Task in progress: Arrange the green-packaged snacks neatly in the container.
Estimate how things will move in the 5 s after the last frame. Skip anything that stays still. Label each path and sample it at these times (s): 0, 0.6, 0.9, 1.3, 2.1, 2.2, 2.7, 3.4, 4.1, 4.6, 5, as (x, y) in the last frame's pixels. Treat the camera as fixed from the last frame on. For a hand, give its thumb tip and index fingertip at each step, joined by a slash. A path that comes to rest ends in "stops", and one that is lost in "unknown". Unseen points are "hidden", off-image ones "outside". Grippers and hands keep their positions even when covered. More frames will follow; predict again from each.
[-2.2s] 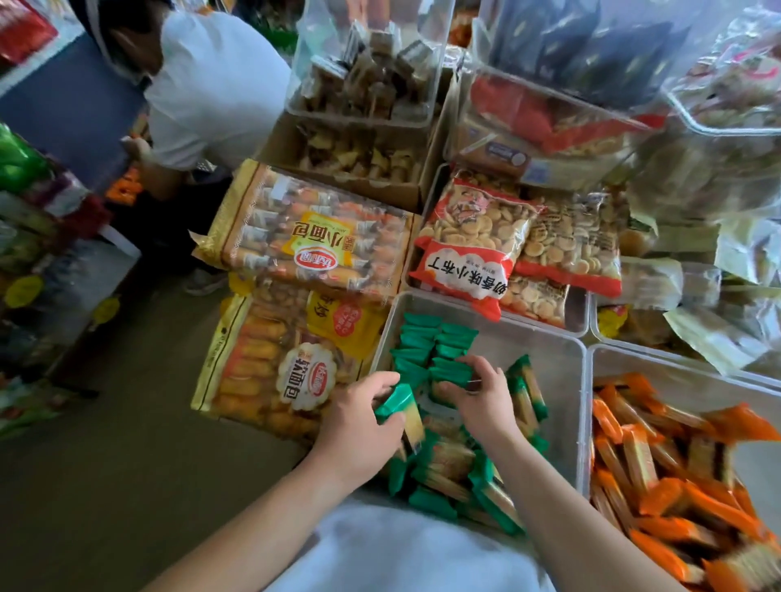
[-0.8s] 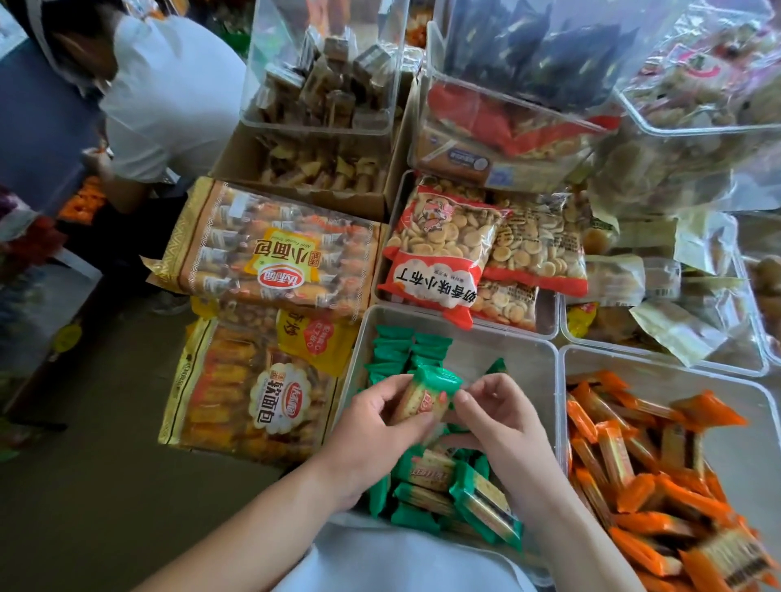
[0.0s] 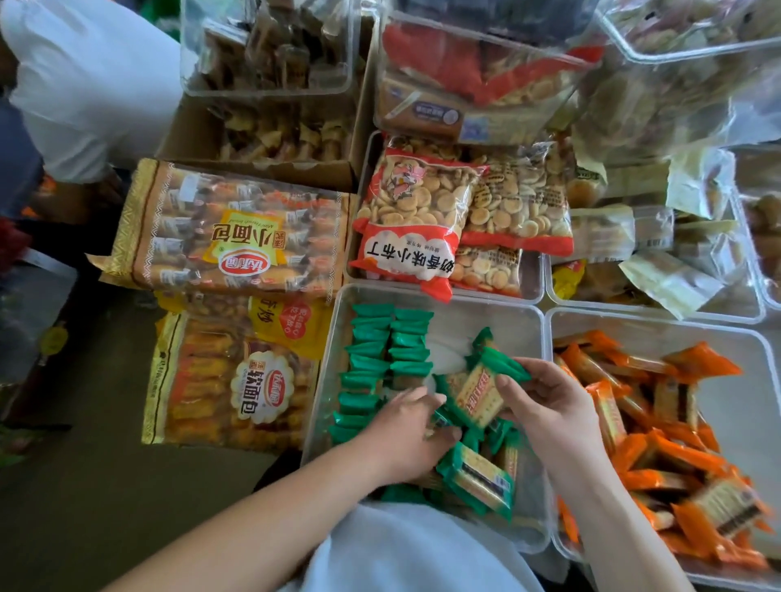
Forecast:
green cracker packet: (481, 391) (527, 423) (517, 410) (431, 395) (401, 392) (401, 392) (401, 392) hidden hidden hidden hidden
green cracker packet: hidden (445, 445) (449, 448) (416, 494) (400, 465) (400, 458) (373, 433) (392, 412) (427, 411) (507, 445) (498, 446)
green cracker packet: hidden hidden hidden hidden hidden hidden hidden hidden hidden (442, 442) (418, 436)
left hand: (461, 424)/(445, 396) (435, 462)/(454, 419) (432, 464)/(463, 419) (404, 496)/(430, 437) (404, 474)/(411, 454) (405, 469)/(407, 451) (381, 438)/(375, 432) (390, 417)/(385, 386) (398, 413)/(408, 384) (450, 444)/(453, 418) (422, 444)/(431, 422)
right hand: (501, 379)/(505, 366) (552, 415)/(555, 400) (540, 401)/(546, 386) (442, 387)/(447, 373) (434, 419)/(427, 411) (437, 435)/(425, 422) (420, 446)/(412, 412) (477, 390)/(484, 358) (431, 429)/(445, 378) (501, 441)/(520, 428) (499, 437)/(509, 415)

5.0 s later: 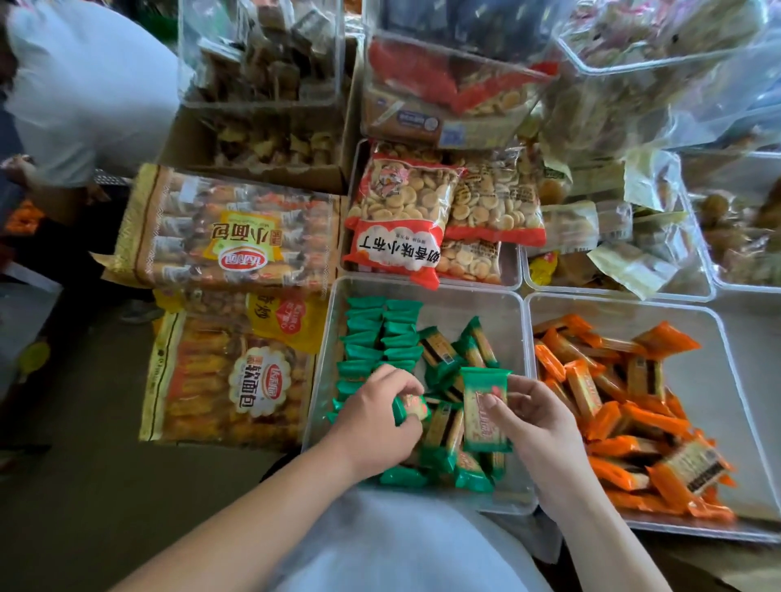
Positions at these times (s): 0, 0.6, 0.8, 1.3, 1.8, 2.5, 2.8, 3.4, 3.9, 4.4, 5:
green cracker packet: (484, 409) (439, 381) (428, 384) (392, 383) hidden hidden hidden hidden hidden hidden hidden
green cracker packet: (411, 408) (361, 388) (345, 389) (311, 401) (367, 400) (393, 395) (388, 402) stops
green cracker packet: hidden hidden hidden hidden hidden hidden hidden (368, 429) (400, 406) (403, 402) (470, 420)
left hand: (415, 415)/(423, 394) (358, 409)/(328, 343) (340, 405)/(314, 345) (313, 426)/(290, 374) (379, 431)/(366, 398) (317, 432)/(315, 414) (321, 443)/(318, 426) (361, 460)/(353, 421) (396, 426)/(387, 392) (402, 409)/(402, 394) (420, 463)/(417, 435)
right hand: (485, 399)/(493, 383) (446, 379)/(456, 370) (438, 377)/(445, 351) (407, 388)/(403, 366) (383, 375)/(387, 361) (400, 399)/(397, 377) (375, 412)/(397, 408) (391, 409)/(386, 397) (427, 379)/(420, 375) (426, 369)/(419, 355) (489, 406)/(492, 396)

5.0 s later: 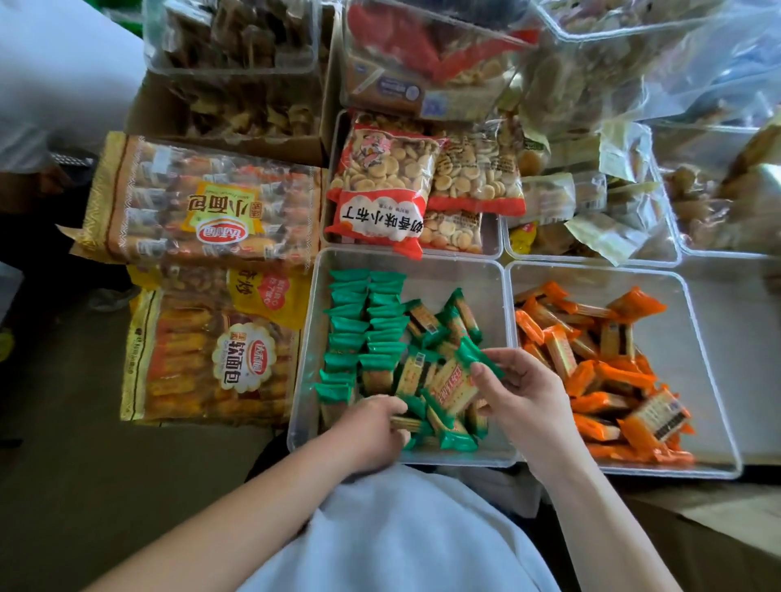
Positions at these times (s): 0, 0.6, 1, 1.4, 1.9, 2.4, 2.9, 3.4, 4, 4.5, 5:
green cracker packet: (458, 382) (456, 372) (457, 346) (435, 351) (447, 335) (415, 357) (433, 368) (394, 380) (385, 395) (382, 388) (382, 388)
green cracker packet: (409, 425) (396, 411) (381, 371) (391, 357) (379, 361) (398, 374) (418, 382) (353, 411) (347, 400) (379, 417) (375, 413)
left hand: (410, 428)/(406, 403) (395, 400)/(392, 403) (362, 362)/(370, 366) (395, 393)/(376, 335) (386, 376)/(381, 332) (389, 370)/(391, 342) (407, 433)/(404, 418) (349, 411)/(352, 396) (328, 390)/(332, 362) (365, 409)/(369, 381) (338, 392)/(337, 374)
right hand: (475, 367)/(478, 358) (473, 359)/(474, 350) (474, 327)/(478, 322) (453, 332)/(447, 327) (462, 322)/(461, 312) (429, 328)/(412, 332) (434, 367)/(449, 336) (388, 387)/(396, 352) (387, 401)/(394, 367) (392, 411)/(390, 405) (382, 401)/(385, 383)

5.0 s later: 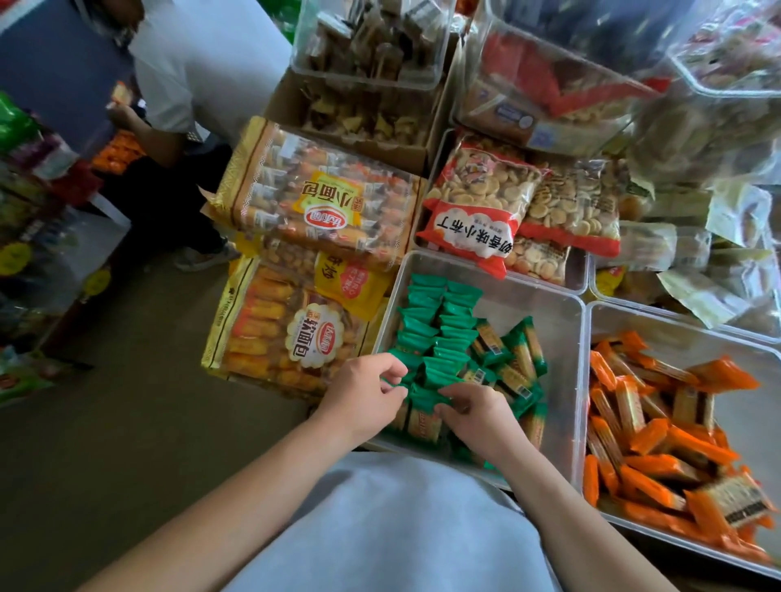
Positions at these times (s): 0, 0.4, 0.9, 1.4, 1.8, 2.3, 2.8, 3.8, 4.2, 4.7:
green cracker packet: (487, 342) (487, 342) (485, 326) (539, 323) (590, 375) (561, 359) (547, 347) (540, 352) (536, 343) (542, 305)
green cracker packet: hidden hidden hidden (508, 365) (517, 391) (517, 363) (500, 339) (511, 351) (511, 349) (530, 313)
left hand: (402, 385)/(404, 369) (427, 382)/(428, 365) (460, 335)/(463, 330) (520, 369)/(520, 359) (532, 403)/(526, 371) (514, 346)/(527, 319) (483, 321)/(497, 297) (496, 370)/(485, 350) (513, 372)/(516, 337) (490, 339)/(477, 298)
right hand: (437, 406)/(441, 389) (461, 382)/(465, 383) (485, 336)/(490, 337) (532, 333)/(556, 331) (586, 380)/(603, 377) (575, 368)/(563, 344) (560, 345)/(542, 340) (532, 366)/(543, 351) (524, 350)/(526, 333) (530, 311)/(549, 290)

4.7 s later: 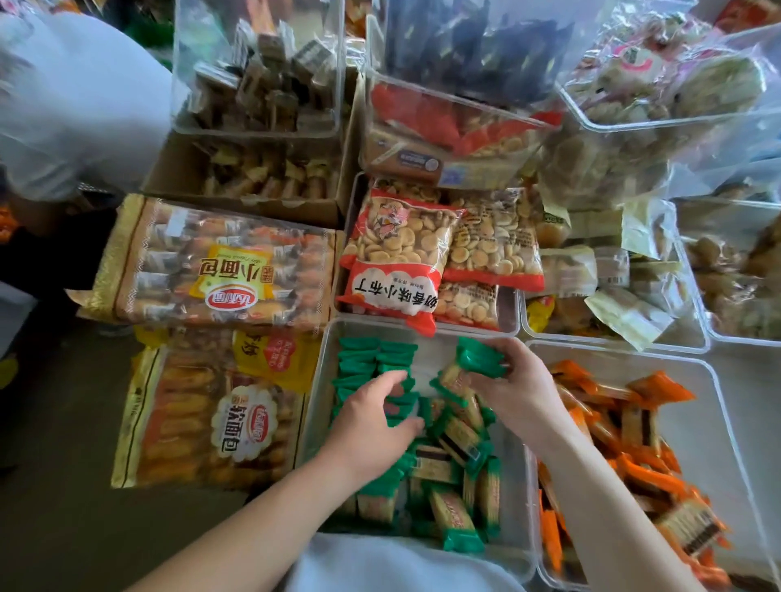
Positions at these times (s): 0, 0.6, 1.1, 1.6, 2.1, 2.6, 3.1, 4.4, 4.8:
green cracker packet: (473, 365) (438, 359) stops
green cracker packet: (464, 375) (432, 373) stops
green cracker packet: hidden hidden hidden hidden (442, 465) (439, 458) (458, 498) (480, 484) (468, 466)
green cracker packet: hidden hidden hidden hidden hidden hidden hidden (407, 455) (450, 448)
left hand: (424, 416)/(407, 366) (392, 413)/(387, 377) (395, 430)/(398, 408) (391, 436)/(396, 416) (396, 444)/(401, 426) (392, 467)/(394, 448) (443, 485)/(448, 451) (399, 428)/(397, 400) (436, 444)/(452, 424)
right hand: (462, 375)/(479, 346) (447, 379)/(465, 354) (436, 405)/(429, 390) (440, 441)/(431, 414) (458, 458)/(449, 449) (436, 456)/(440, 434) (487, 459)/(469, 452) (503, 438)/(502, 430) (497, 406)/(483, 405)

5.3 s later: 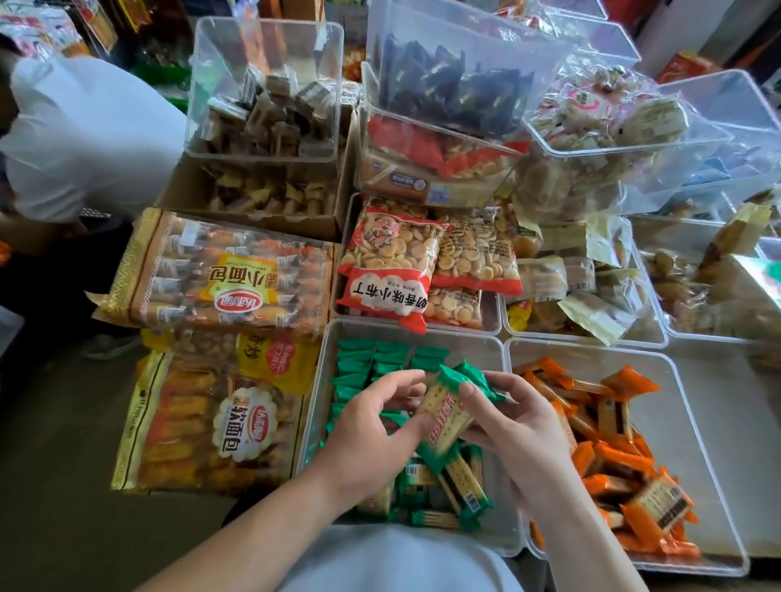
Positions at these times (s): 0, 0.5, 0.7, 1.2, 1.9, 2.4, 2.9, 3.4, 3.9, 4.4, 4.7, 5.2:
green cracker packet: (470, 397) (481, 414) (483, 417) (475, 418) (437, 415) (456, 389) (431, 378) stops
green cracker packet: (444, 416) (411, 403) (414, 406) (437, 416) (424, 417) (450, 397) (425, 391) stops
green cracker packet: hidden hidden hidden hidden hidden (417, 466) (417, 466) (417, 466) (420, 486) (411, 460) (404, 464) (405, 459)
green cracker packet: (463, 486) (463, 486) (463, 486) (463, 486) (463, 486) (463, 486) (463, 486) (463, 486) (463, 486) (467, 470) (465, 481) (456, 465)
left hand: (435, 413)/(426, 372) (411, 415)/(406, 391) (412, 417)/(411, 371) (428, 421)/(415, 393) (431, 443)/(430, 382) (393, 408)/(384, 365) (384, 413)/(382, 378) (382, 436)/(383, 407) (380, 472)/(385, 445) (413, 466)/(410, 398) (416, 464)/(417, 419) (413, 461)/(400, 420)
right hand: (463, 389)/(472, 378) (511, 392)/(502, 388) (515, 393)/(503, 389) (486, 406)/(477, 392) (438, 448)/(444, 408) (446, 408)/(456, 377) (428, 397)/(445, 367) (415, 451)/(410, 432) (431, 487)/(432, 451) (442, 458)/(449, 420) (442, 467)/(446, 424) (438, 527)/(450, 515)

